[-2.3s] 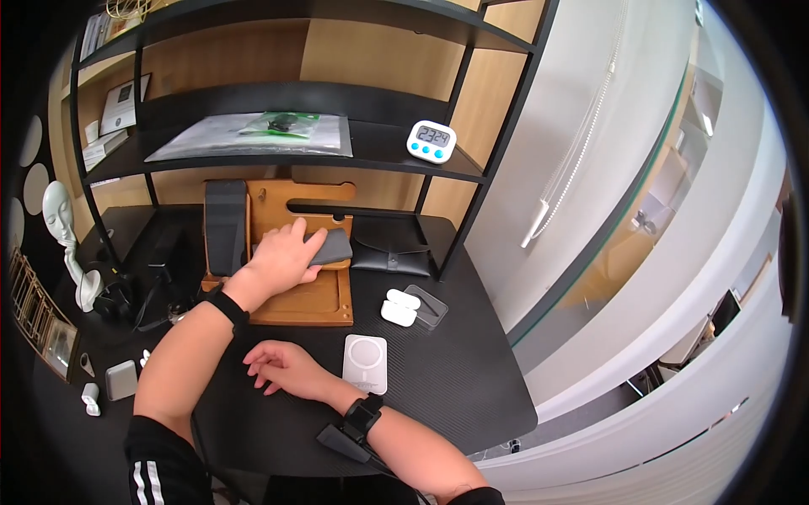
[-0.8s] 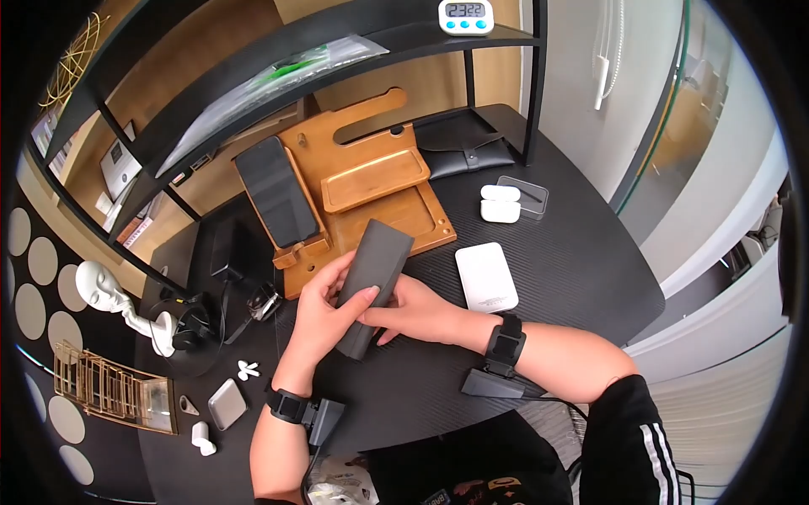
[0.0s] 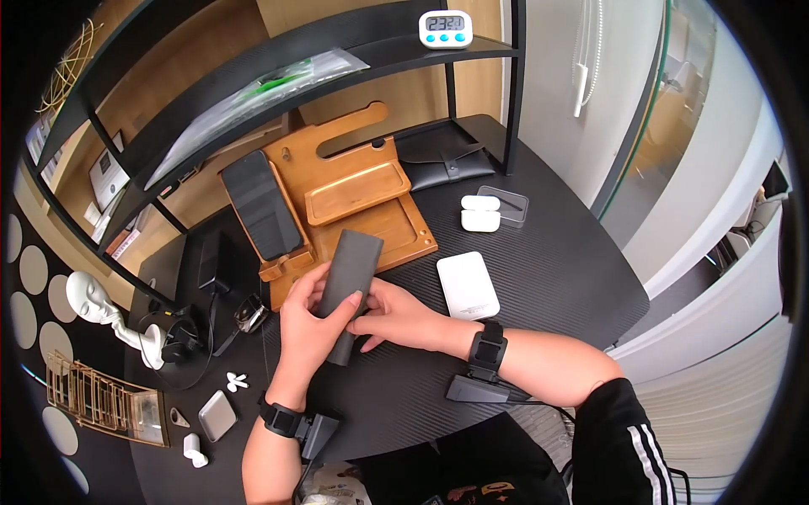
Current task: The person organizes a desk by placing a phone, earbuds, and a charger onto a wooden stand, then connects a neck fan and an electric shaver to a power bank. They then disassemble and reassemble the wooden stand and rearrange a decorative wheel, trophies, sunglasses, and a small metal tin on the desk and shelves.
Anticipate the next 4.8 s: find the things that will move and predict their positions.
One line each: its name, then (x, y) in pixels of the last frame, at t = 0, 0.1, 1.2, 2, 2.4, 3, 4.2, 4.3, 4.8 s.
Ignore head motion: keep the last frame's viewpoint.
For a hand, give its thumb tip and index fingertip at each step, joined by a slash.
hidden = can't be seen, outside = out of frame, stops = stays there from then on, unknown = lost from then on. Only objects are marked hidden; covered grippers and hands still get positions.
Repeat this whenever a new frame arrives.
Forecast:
grey folding glasses case: (348, 293) (348, 293) (358, 290) (352, 279) (348, 280) (359, 283) (365, 267) (369, 265) (436, 196)
black sunglasses: hidden hidden hidden hidden hidden hidden (354, 269) (343, 267) (334, 273)
left hand: (355, 299)/(332, 265) (355, 299)/(330, 264) (353, 294)/(328, 307) (351, 296)/(328, 285) (347, 292)/(323, 280) (349, 297)/(331, 283) (341, 294)/(337, 302) (322, 285)/(323, 294) (312, 289)/(314, 293)
right hand: (351, 324)/(340, 294) (351, 324)/(340, 295) (348, 315)/(345, 300) (361, 291)/(352, 275) (355, 302)/(347, 275) (361, 302)/(358, 277) (382, 288)/(370, 264) (385, 287)/(371, 262) (430, 233)/(445, 187)

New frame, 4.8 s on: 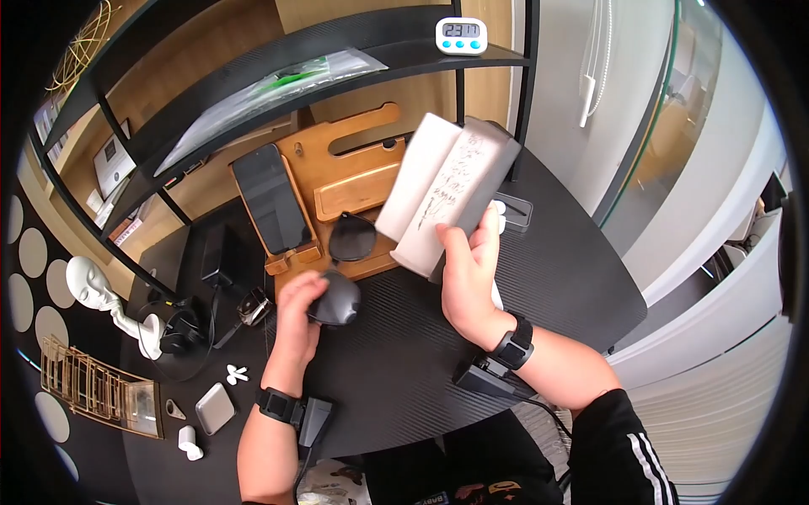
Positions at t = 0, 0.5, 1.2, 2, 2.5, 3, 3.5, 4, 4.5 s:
grey folding glasses case: (447, 196) (414, 216) (558, 163) (567, 257) stops
black sunglasses: (341, 269) (403, 360) (403, 360) (403, 360) (403, 360) (403, 360) (403, 360) (403, 360) (371, 356)
small wooden tray: (351, 194) (351, 194) (351, 194) (351, 194) (351, 194) (351, 194) (338, 204) (488, 355) (471, 380)
left hand: (321, 283)/(322, 287) (383, 334)/(374, 337) (379, 323)/(379, 321) (380, 327)/(378, 323) (374, 318)/(374, 319) (326, 274)/(328, 279) (330, 279)/(332, 284) (373, 326)/(373, 297) (364, 367)/(384, 313)
right hand: (441, 231)/(456, 188) (432, 237)/(434, 199) (569, 184)/(574, 172) (544, 336)/(521, 317) (419, 407)/(397, 381) (367, 224)/(371, 202) (398, 204)/(397, 187) (571, 342)/(540, 315) (545, 399)/(520, 364)

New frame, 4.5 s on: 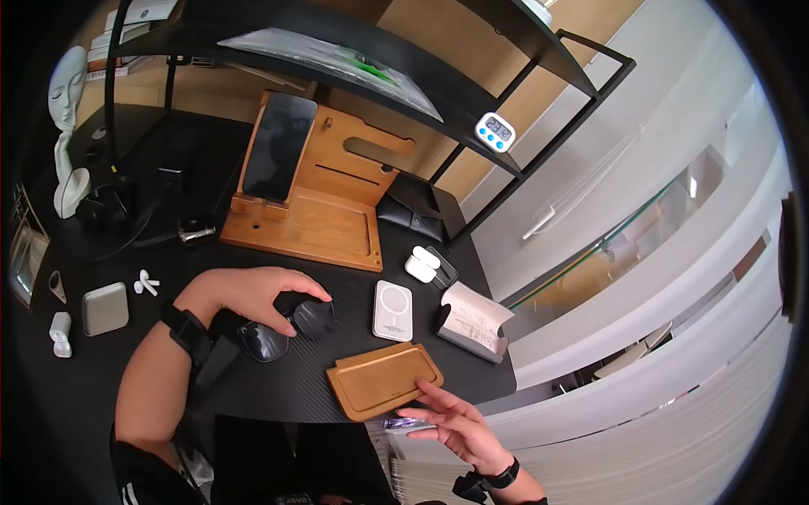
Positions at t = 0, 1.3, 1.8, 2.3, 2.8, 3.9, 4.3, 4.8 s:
black sunglasses: (288, 331) (266, 309) stops
small wooden tray: (386, 380) (347, 371) stops
black smartphone: (278, 148) (278, 147) (336, 170) (353, 212) (348, 244) (351, 235) stops
slotted wooden phone backplate: (276, 154) (275, 154) (313, 157) (326, 188) (323, 212) (325, 190) stops
small notched wooden bracket: (258, 208) (254, 208) (274, 209) (283, 242) (276, 227) (273, 217) (271, 216) (244, 204)
left hand: (291, 336)/(329, 297) (241, 199)/(231, 173) (265, 199)/(255, 171) (286, 226)/(282, 196) (279, 223)/(276, 181) (272, 201)/(273, 201) (269, 201)/(267, 181) (229, 180)/(239, 179)
right hand: (439, 415)/(421, 383) (276, 170)/(284, 173) (326, 187)/(323, 192) (329, 230)/(333, 225) (322, 238)/(324, 228) (340, 233)/(326, 244) (348, 229)/(328, 252) (364, 225)/(330, 232)

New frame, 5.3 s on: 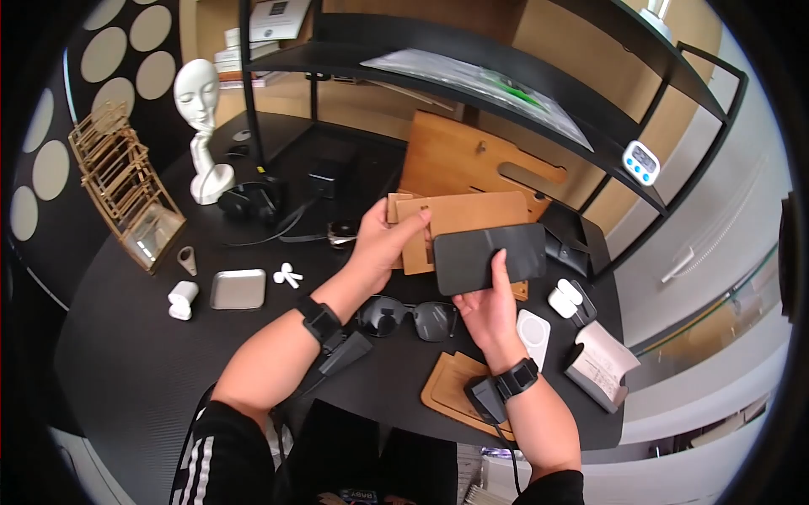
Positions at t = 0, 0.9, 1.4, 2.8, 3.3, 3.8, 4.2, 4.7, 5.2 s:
black smartphone: (489, 259) (472, 275) (476, 275) (479, 273) (470, 263) (476, 263) (466, 266) (449, 259) (364, 281)
slotted wooden phone backplate: (460, 217) (109, 306) (131, 323) stops
small notched wooden bracket: (396, 215) (73, 328) (68, 347) (141, 360) stops
left hand: (427, 211)/(421, 205) (72, 309)/(78, 312) (70, 333)/(73, 336) (462, 286)/(455, 253) (440, 266)/(454, 247) (458, 276)/(465, 241) (438, 264)/(451, 231) (409, 246)/(433, 221) (305, 258)/(336, 237)
right hand: (504, 249)/(467, 252) (503, 253)/(473, 249) (507, 253)/(481, 246) (525, 258)/(479, 248) (510, 254)/(468, 248) (510, 255)/(468, 243) (513, 256)/(476, 250) (491, 260)/(461, 267) (511, 254)/(460, 250)

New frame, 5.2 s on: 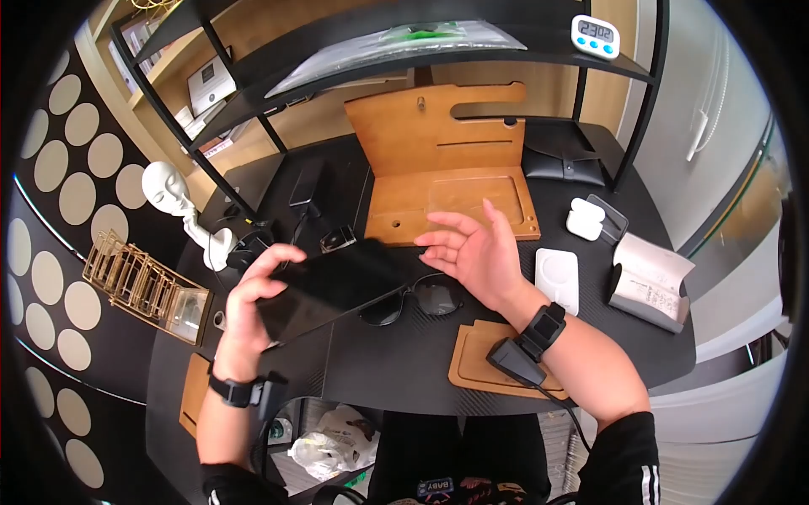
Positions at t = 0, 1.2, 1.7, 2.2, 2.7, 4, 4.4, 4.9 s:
black smartphone: (331, 290) (280, 371) stops
white wireless earbud: (301, 301) (301, 301) (302, 294) (304, 278) (290, 284) stops
left hand: (274, 291)/(298, 260) (280, 325)/(276, 306) (295, 300)/(296, 294) (308, 282)/(303, 272) (426, 193)/(433, 193) (453, 225)/(470, 198) (477, 258)/(487, 220) (475, 252)/(482, 240)
right hand: (486, 200)/(430, 218) (484, 201)/(434, 221) (474, 203)/(428, 227) (479, 202)/(429, 227) (501, 197)/(446, 215) (460, 228)/(452, 186) (459, 229)/(443, 198) (461, 224)/(441, 216)

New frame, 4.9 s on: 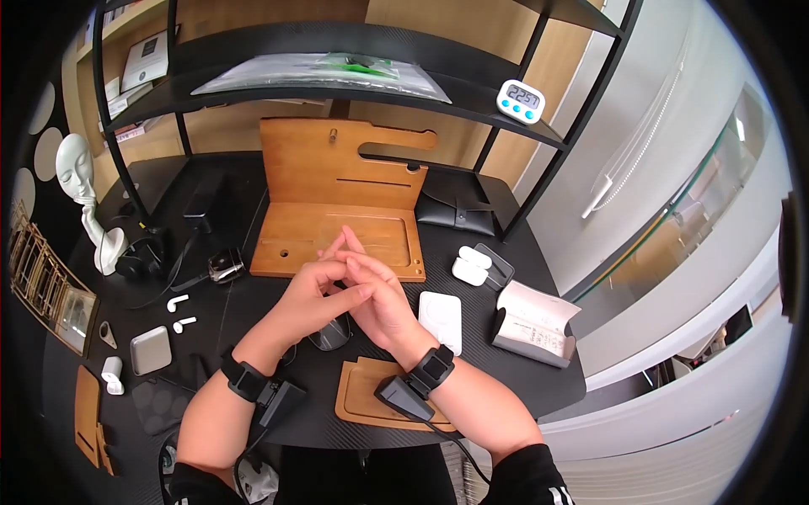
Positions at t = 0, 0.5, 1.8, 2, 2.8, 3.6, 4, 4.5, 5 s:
black leather glasses pouch: (455, 212) (455, 212) (457, 199) (457, 198) (479, 192) (342, 214) (361, 231) (367, 239) (365, 248)
left hand: (365, 291)/(371, 280) (323, 238)/(341, 258) (308, 235)/(325, 233) (309, 235)/(327, 232) (310, 239)/(335, 234) (356, 302)/(365, 248) (334, 262)/(345, 218) (328, 273)/(346, 238) (295, 241)/(346, 238)
right hand: (353, 263)/(334, 253) (389, 246)/(370, 223) (461, 206)/(479, 211) (459, 209)/(474, 215) (510, 171)/(508, 174) (365, 231)/(371, 245) (408, 249)/(420, 237) (398, 279)/(388, 230) (385, 278)/(401, 277)

